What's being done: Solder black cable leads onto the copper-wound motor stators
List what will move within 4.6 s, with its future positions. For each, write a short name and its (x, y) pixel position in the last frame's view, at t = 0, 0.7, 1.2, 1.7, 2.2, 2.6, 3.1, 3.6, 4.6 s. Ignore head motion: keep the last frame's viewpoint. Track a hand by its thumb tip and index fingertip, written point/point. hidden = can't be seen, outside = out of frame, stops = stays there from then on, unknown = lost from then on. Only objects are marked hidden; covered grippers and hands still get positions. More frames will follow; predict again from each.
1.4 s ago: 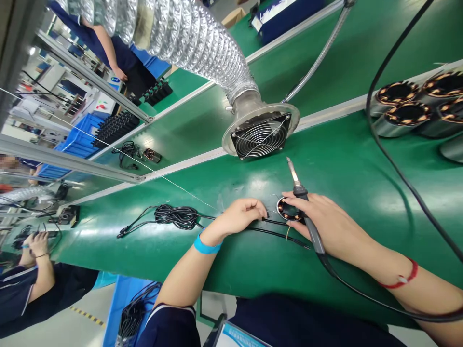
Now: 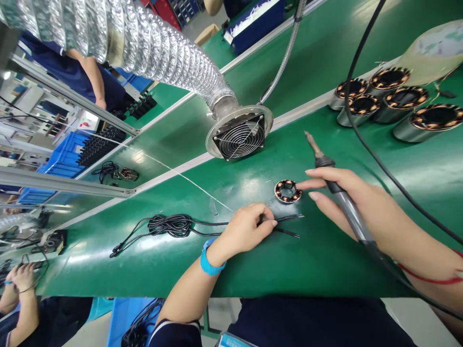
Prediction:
soldering iron: (337, 191) (317, 203) (310, 211) (331, 207) (325, 217) (324, 218) (326, 219) (316, 209) (292, 193)
left hand: (276, 223)/(273, 224) (269, 218)/(276, 224) (281, 216)/(269, 234) (259, 187)/(261, 192) stops
right hand: (309, 195)/(300, 175) (285, 211)/(286, 189) (281, 211)/(278, 195) (302, 197)/(296, 178) (303, 212)/(299, 205) (299, 211)/(297, 203) (298, 212)/(299, 203) (295, 205)/(285, 184) (274, 191)/(267, 173)

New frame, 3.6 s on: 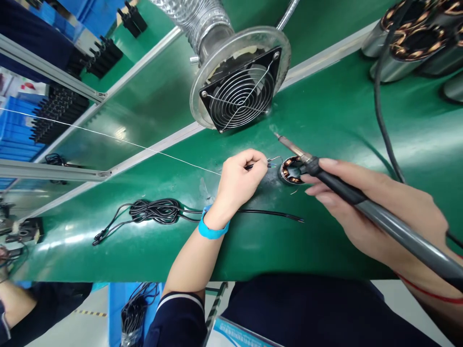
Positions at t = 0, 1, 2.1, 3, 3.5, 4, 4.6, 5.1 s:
soldering iron: (356, 198) (311, 174) (315, 172) (318, 174) (304, 169) (308, 178) (391, 229) (384, 228)
bundled black power cable: (156, 211) (146, 220) (144, 222) (148, 221) (149, 220) (149, 221) (153, 218) (159, 216)
thin silver solder wire: (179, 161) (172, 166) (173, 142) (173, 157) (171, 166) (171, 164) (177, 173) (182, 175)
left hand: (262, 162)/(264, 170) (265, 163)/(265, 171) (270, 167)/(275, 172) (276, 178)/(277, 184) (266, 172)/(268, 178) (272, 178)/(272, 181) (269, 177)/(269, 185) (267, 177)/(268, 184)
right hand: (315, 189)/(309, 161) (283, 171)/(278, 146) (285, 170)/(286, 143) (284, 176)/(281, 150) (283, 169)/(277, 141) (279, 173)/(271, 153) (334, 206)/(353, 200) (326, 209)/(338, 205)

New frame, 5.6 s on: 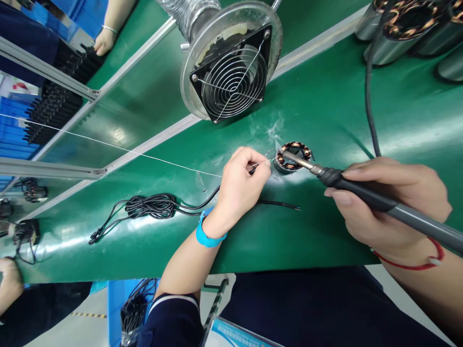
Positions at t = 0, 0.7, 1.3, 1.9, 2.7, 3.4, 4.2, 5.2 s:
soldering iron: (381, 202) (318, 168) (316, 168) (322, 162) (309, 153) (389, 214) (382, 212) (320, 162)
thin silver solder wire: (177, 166) (170, 163) (164, 159) (165, 148) (169, 164) (173, 166) stops
left hand: (262, 163)/(264, 169) (264, 160)/(266, 167) (270, 159)/(281, 161) (274, 163)/(280, 168) (266, 163)/(270, 166) (272, 166)/(272, 169) stops
right hand: (324, 187)/(335, 178) (288, 162)/(279, 134) (285, 163)/(281, 133) (286, 160)/(283, 131) (288, 150)/(279, 129) (336, 195)/(327, 198) (334, 195)/(324, 195) (291, 157)/(277, 131)

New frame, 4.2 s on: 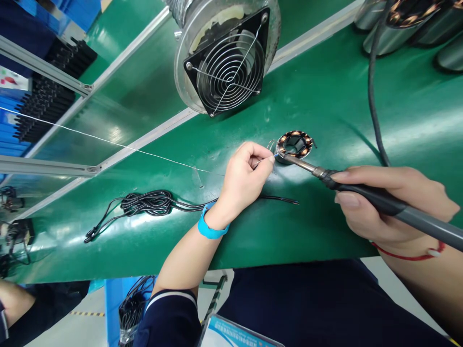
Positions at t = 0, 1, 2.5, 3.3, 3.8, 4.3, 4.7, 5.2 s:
soldering iron: (383, 201) (319, 153) (336, 147) (330, 150) hidden (429, 108) (387, 112) outside
copper-wound motor stator: (294, 147) (290, 147) (256, 151) (213, 136) stops
copper-wound motor stator: (451, 56) (451, 56) (451, 56) (451, 56) (451, 56) (371, 109) (287, 162) (287, 162)
copper-wound motor stator: (438, 24) (438, 24) (438, 24) (438, 24) (438, 24) (438, 24) (438, 24) outside
thin silver solder wire: (172, 161) (172, 161) (172, 161) (156, 140) (147, 154) (142, 152) (152, 154) (152, 154)
left hand: (270, 159)/(270, 161) (272, 157)/(270, 160) (221, 131)/(228, 135) (275, 161)/(268, 160) (272, 169)/(273, 174) (269, 164)/(269, 166) (268, 147)/(263, 157) (269, 141)/(264, 159)
right hand: (333, 186)/(323, 187) (289, 149)/(275, 121) (301, 138)/(290, 117) (293, 152)/(287, 126) unknown

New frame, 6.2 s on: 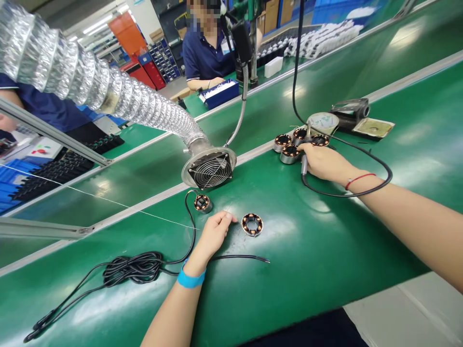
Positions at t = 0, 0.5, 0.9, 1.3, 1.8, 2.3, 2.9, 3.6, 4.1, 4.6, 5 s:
soldering iron: (305, 154) (285, 213) (275, 225) (267, 226) (260, 227) (267, 217) (269, 218) (268, 220) (260, 222) (262, 224) (266, 218)
copper-wound motor stator: (318, 143) (326, 158) stops
thin silver solder wire: (159, 218) (159, 218) (166, 215) (169, 220) (171, 221) (181, 211) (189, 213) (162, 223) stops
left hand: (235, 211)/(236, 222) (250, 228)/(250, 226) (242, 230)/(242, 237) (246, 231)/(246, 239) (245, 229)/(246, 238) (245, 228)/(249, 233) (248, 229)/(251, 232) (251, 230)/(250, 222) (237, 221)/(237, 227) (242, 215)/(240, 221) (236, 223)/(239, 228)
right hand: (293, 161)/(295, 152) (269, 216)/(264, 205) (256, 230)/(254, 212) unknown

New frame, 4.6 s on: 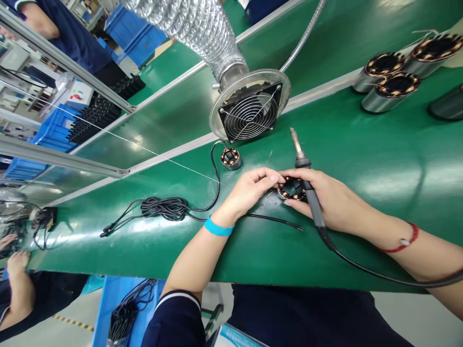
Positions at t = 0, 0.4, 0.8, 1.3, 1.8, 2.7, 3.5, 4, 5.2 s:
soldering iron: (309, 189) (318, 182) (316, 186) (316, 187) (376, 179) (338, 183) (337, 192) (377, 182) hidden
copper-wound motor stator: (292, 189) (298, 180) (296, 184) (297, 183) (300, 178) stops
left hand: (285, 175)/(279, 181) (272, 183)/(275, 190) (280, 185)/(281, 187) (293, 196)/(293, 205) (294, 204)/(285, 206) (295, 191)/(289, 211) (301, 200)/(294, 206) (283, 183)/(276, 189) (282, 180)/(278, 187)
right hand: (285, 198)/(281, 175) (292, 189)/(290, 165) (291, 194)/(285, 169) (295, 193)/(287, 171) (326, 184)/(327, 153) (298, 191)/(308, 164) (299, 195)/(304, 175) (336, 174)/(335, 165) unknown

